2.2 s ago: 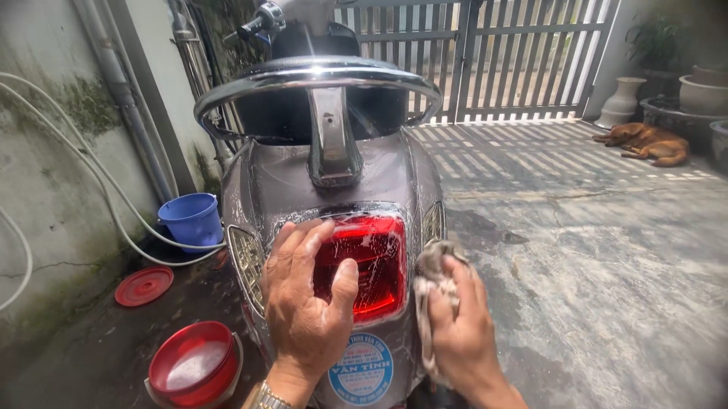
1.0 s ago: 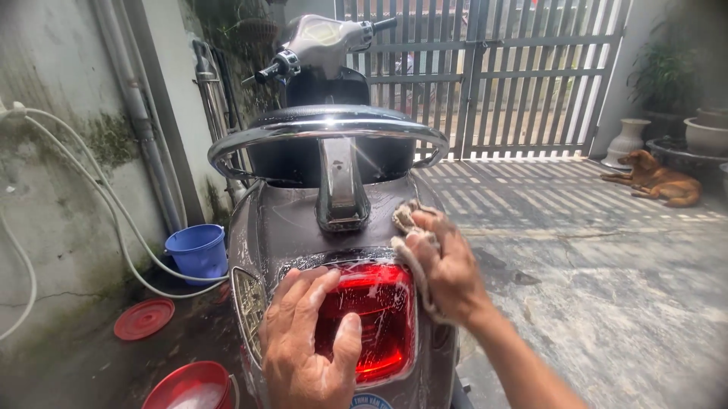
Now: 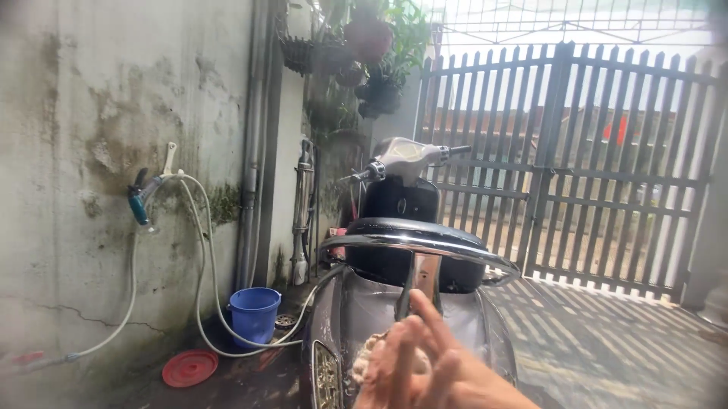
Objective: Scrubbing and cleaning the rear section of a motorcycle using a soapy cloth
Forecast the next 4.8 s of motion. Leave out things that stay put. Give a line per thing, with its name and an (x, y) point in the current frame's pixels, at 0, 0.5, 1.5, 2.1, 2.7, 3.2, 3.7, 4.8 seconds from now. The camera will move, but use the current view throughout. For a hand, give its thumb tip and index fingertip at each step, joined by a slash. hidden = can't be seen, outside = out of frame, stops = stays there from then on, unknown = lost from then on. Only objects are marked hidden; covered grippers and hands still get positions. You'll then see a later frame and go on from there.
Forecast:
beige soapy cloth: (381, 359) (369, 332) (312, 384) outside outside outside outside outside
left hand: (431, 357)/(432, 328) (389, 340)/(379, 304) (314, 362)/(305, 347) outside outside outside outside outside
right hand: (429, 316)/(405, 302) (427, 358)/(433, 333) (427, 390)/(427, 357) (431, 384)/(429, 359) (430, 384)/(427, 361) (434, 385)/(434, 363) (454, 401)/(449, 370) outside

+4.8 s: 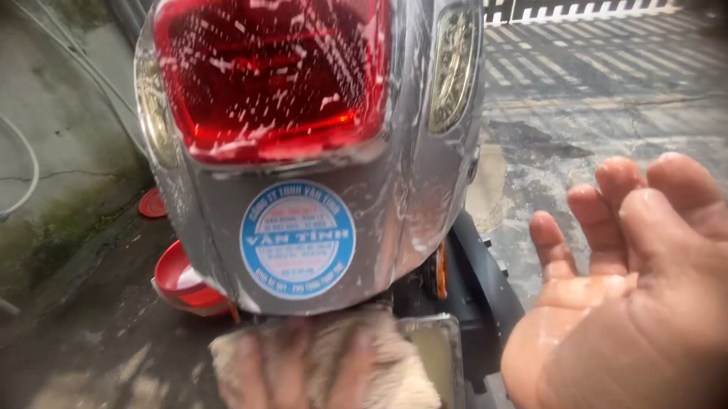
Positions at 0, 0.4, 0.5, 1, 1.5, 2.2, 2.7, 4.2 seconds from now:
beige soapy cloth: (328, 364) (317, 401) (327, 400) (289, 379) (340, 381) (472, 335) outside (368, 376)
left hand: (407, 361)/(391, 341) (340, 372)/(337, 354) (342, 372)/(338, 355) outside/(221, 364) (224, 387)/(248, 362) (229, 388)/(248, 376) (144, 392)/(234, 370) (249, 385)/(281, 371)
right hand: (635, 201)/(657, 162) (596, 264)/(696, 189) (534, 292)/(611, 198) outside/(259, 359) (321, 406)/(391, 333) (420, 396)/(507, 341) outside (342, 389)/(405, 341)

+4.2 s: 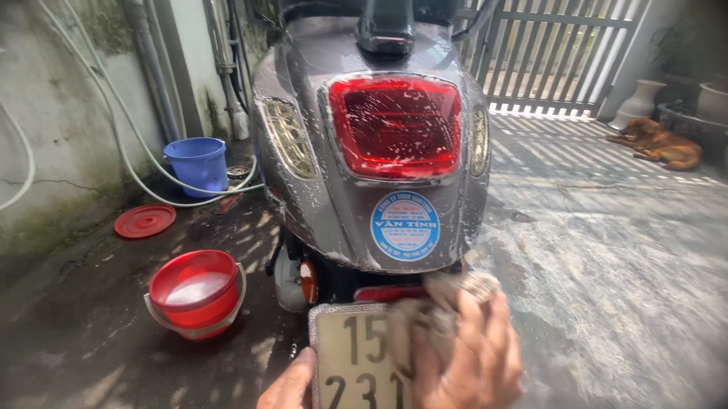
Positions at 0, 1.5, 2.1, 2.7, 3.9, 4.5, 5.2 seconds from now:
beige soapy cloth: (440, 318) (471, 211) (474, 231) (458, 230) (339, 240) (308, 240) (354, 120)
left hand: (316, 354)/(339, 347) (316, 296)/(293, 264) (378, 255)/(315, 188) (403, 285)/(313, 196) (251, 240)/(248, 197) (239, 219)/(266, 190) (280, 219)/(250, 196)
right hand: (423, 327)/(464, 295) (479, 204)/(496, 184) (476, 201)/(478, 195) (463, 187)/(498, 174) (282, 250)/(292, 208) (292, 255)/(280, 225) (287, 190)/(304, 148)

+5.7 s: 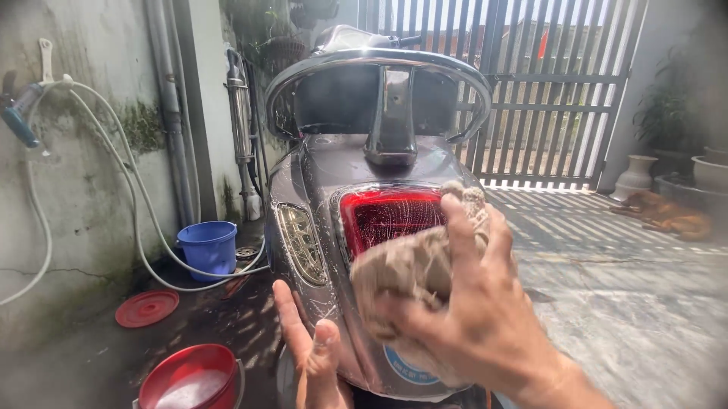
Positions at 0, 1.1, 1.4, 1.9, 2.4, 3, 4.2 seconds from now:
beige soapy cloth: (419, 267) (463, 334) (377, 359) (378, 403) outside (417, 250) outside
left hand: (324, 322)/(280, 285) (303, 332)/(306, 275) (191, 328)/(243, 286) (208, 333)/(256, 291) (315, 344)/(294, 291) (359, 343)/(316, 292) (370, 8)/(360, 44)
right hand: (399, 290)/(448, 187) (445, 315)/(501, 285) (317, 366)/(330, 326) outside/(322, 405) outside (417, 221)/(423, 184) outside/(442, 1)

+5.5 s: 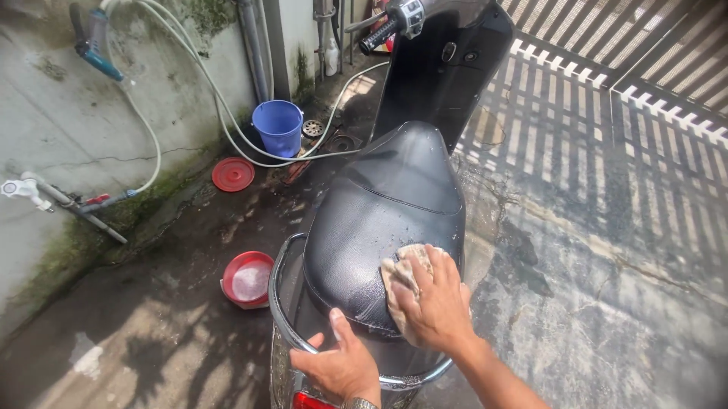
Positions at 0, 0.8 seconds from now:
beige soapy cloth: (409, 278) (454, 254)
left hand: (336, 313)/(314, 343) (410, 283)/(356, 309)
right hand: (402, 285)/(413, 257) (440, 255)/(444, 223)

